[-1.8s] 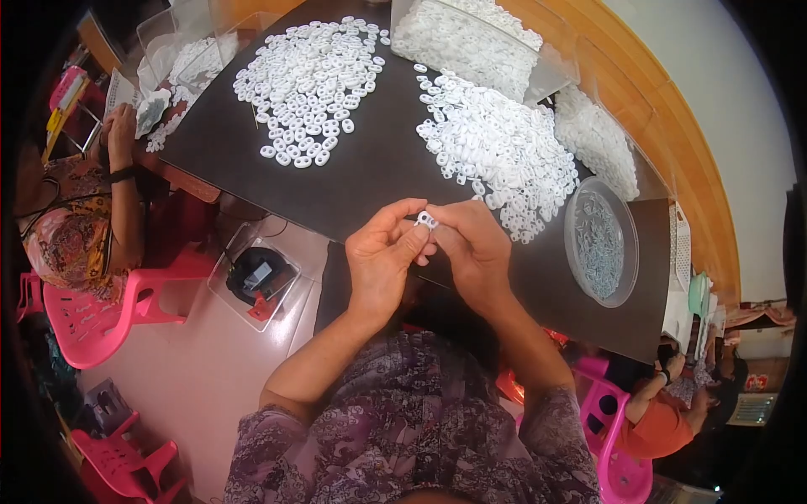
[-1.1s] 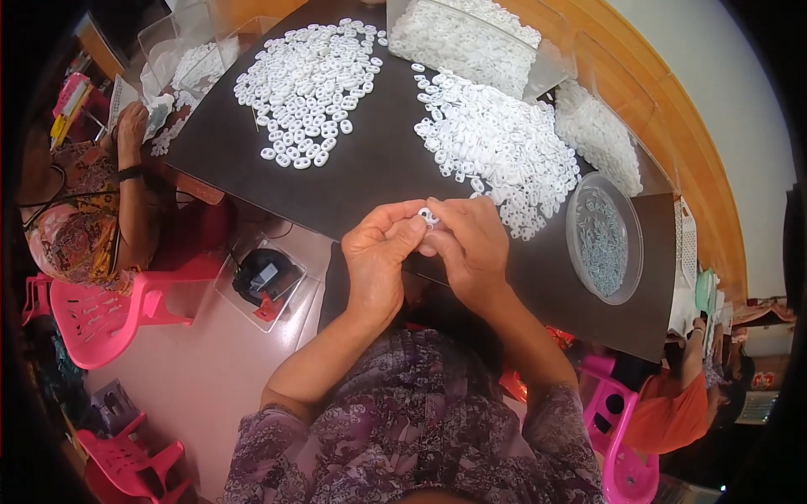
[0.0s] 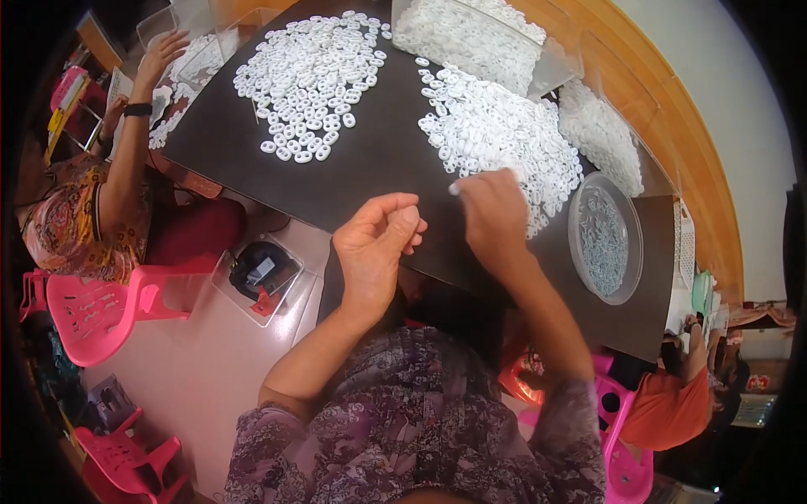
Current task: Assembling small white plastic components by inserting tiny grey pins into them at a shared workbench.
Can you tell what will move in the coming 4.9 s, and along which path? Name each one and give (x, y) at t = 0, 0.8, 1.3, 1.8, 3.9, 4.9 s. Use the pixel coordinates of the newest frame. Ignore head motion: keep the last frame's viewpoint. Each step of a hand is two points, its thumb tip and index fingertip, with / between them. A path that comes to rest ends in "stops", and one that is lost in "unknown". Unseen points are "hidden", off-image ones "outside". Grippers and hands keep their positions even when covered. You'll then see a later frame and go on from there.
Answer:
white oval two-hole plastic shell: (455, 189) (445, 195) (452, 197) (442, 193) (432, 163) (432, 163)
tiny grey metal pin: hidden hidden hidden hidden (470, 221) (449, 229)
left hand: (411, 210)/(416, 201) (444, 200)/(436, 206) (443, 194)/(438, 203) (433, 188)/(422, 186) (449, 225)/(453, 224) (439, 228)/(443, 227)
right hand: (469, 191)/(462, 187) (467, 196)/(459, 188) (472, 209)/(467, 200) (517, 208)/(515, 199) (483, 227)/(484, 213) (456, 234)/(458, 221)

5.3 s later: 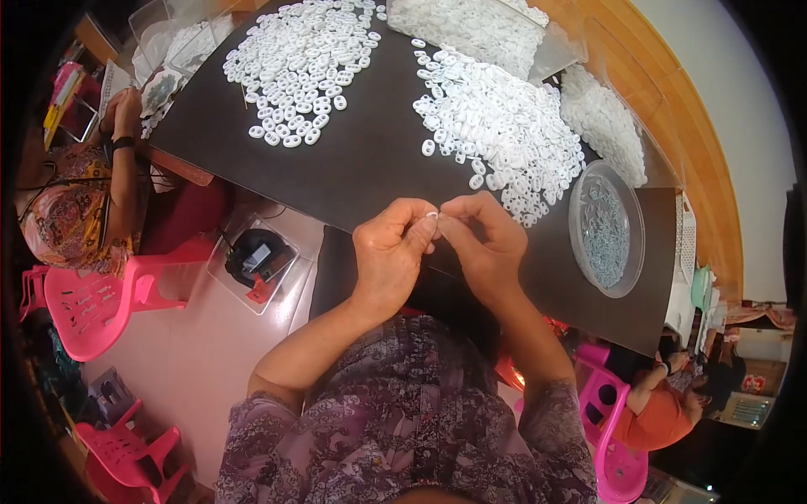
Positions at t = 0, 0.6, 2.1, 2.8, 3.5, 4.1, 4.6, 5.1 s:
small white plastic insert: (431, 217) (423, 209) (425, 205) (427, 209) (423, 211) (424, 210) (424, 200) (430, 209)
white oval two-hole plastic shell: hidden hidden (472, 183) (457, 203) (441, 203) (432, 206) (431, 205) (435, 214)
left hand: (433, 218)/(436, 214) (424, 211)/(429, 209) (422, 205)/(426, 204) (428, 210)/(432, 199) (425, 211)/(429, 206) (427, 215)/(427, 191) (424, 206)/(430, 191) (424, 213)/(430, 196)
right hand: (446, 222)/(449, 213) (446, 214)/(447, 205) (492, 189)/(480, 180) (466, 203)/(461, 191) (450, 206)/(445, 192) (445, 209)/(438, 198) (436, 221)/(435, 194) (439, 225)/(440, 202)

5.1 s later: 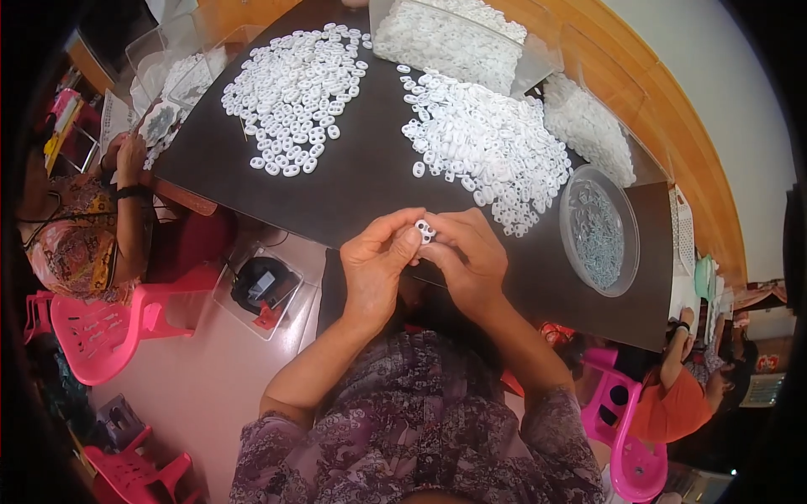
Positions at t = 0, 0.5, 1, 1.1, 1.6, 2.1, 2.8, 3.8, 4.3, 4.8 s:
white oval two-hole plastic shell: (417, 169) (417, 169) (417, 169) (417, 169) (417, 169) (417, 169) (417, 169) (276, 184) (246, 221) (261, 217)
small white plastic insert: (422, 227) (420, 229) (417, 234) (416, 236) (413, 242) (415, 243) hidden hidden hidden hidden
white oval two-hole plastic shell: (427, 232) (423, 234) (420, 237) (418, 237) (416, 244) (417, 243) hidden hidden hidden hidden
left hand: (417, 231)/(422, 215) (412, 235)/(416, 216) (408, 240)/(413, 222) (405, 239)/(411, 223) (402, 245)/(409, 231) (405, 240)/(407, 233) (398, 199)/(400, 182) (288, 189)/(285, 188) (252, 220)/(257, 219) (262, 215)/(268, 215)
right hand: (432, 242)/(431, 220) (422, 248)/(427, 222) (417, 250)/(425, 228) (421, 248)/(422, 228) (409, 254)/(420, 234) (412, 251)/(424, 234) (549, 176)/(549, 172) (417, 108)/(412, 101) (248, 129)/(254, 124) (250, 124)/(256, 124)

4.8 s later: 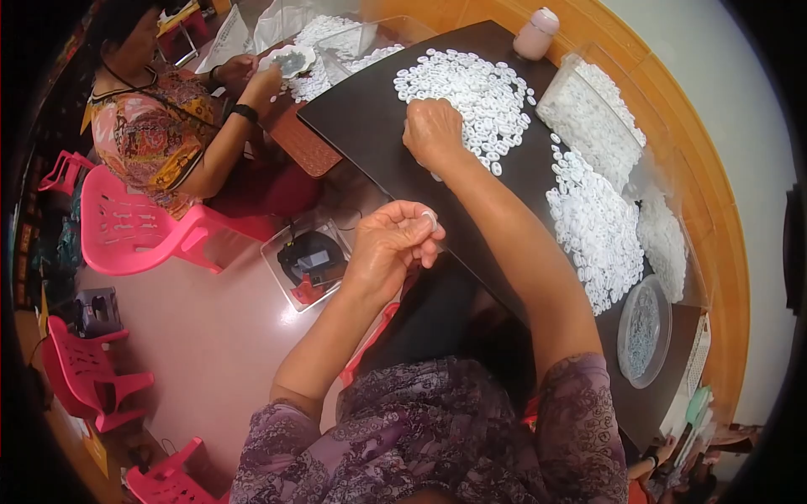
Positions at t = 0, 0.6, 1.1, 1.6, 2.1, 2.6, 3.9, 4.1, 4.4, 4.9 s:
white oval two-hole plastic shell: (430, 218) (530, 216) (556, 239) (548, 245) (540, 252) stops
small white plastic insert: hidden hidden hidden hidden hidden hidden (577, 305) (568, 312) (565, 311) (559, 311)
tiny grey metal pin: hidden hidden hidden (561, 276) (559, 292) hidden (582, 327) (570, 318) (562, 312) (558, 311)
left hand: (427, 216)/(430, 218) (531, 217)/(526, 219) (557, 239)/(552, 240) (546, 253)/(553, 245) (558, 287)/(544, 289) (566, 301)/(575, 298) (579, 310)/(575, 307) (573, 306)/(569, 308) (571, 304)/(563, 309) (563, 307)/(556, 309)
right hand: (413, 119)/(417, 121) (547, 232)/(546, 224) (557, 254)/(559, 253) (565, 283)/(566, 282) (552, 301)/(561, 304) (595, 338)/(592, 341) (584, 334)/(585, 335) (573, 326)/(575, 325) (565, 321)/(567, 319) (560, 318)/(560, 317)

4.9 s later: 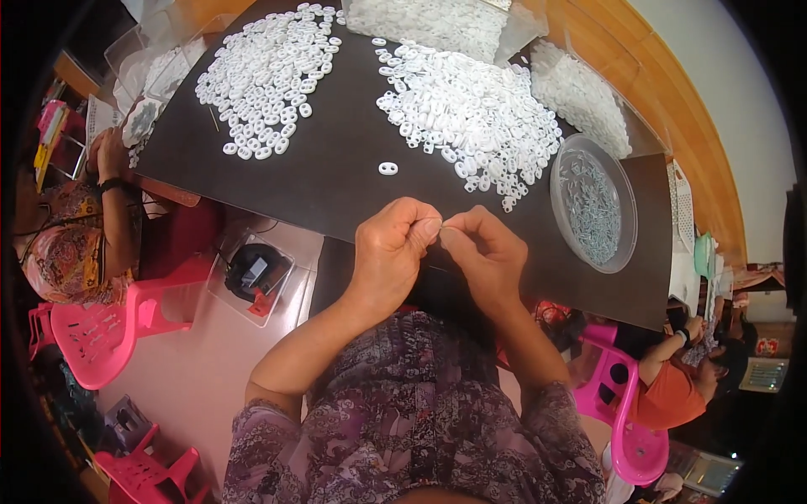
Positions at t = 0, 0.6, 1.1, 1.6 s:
small white plastic insert: (434, 227) (421, 232) (410, 228) (419, 220)
tiny grey metal pin: (441, 226) (426, 231) (417, 229) hidden
left hand: (440, 220)/(437, 224) (418, 230)/(421, 224) (405, 225)/(412, 221) (416, 221)/(420, 218)
right hand: (449, 233)/(447, 232) (434, 235)/(431, 237) (429, 233)/(421, 230) (430, 225)/(427, 228)

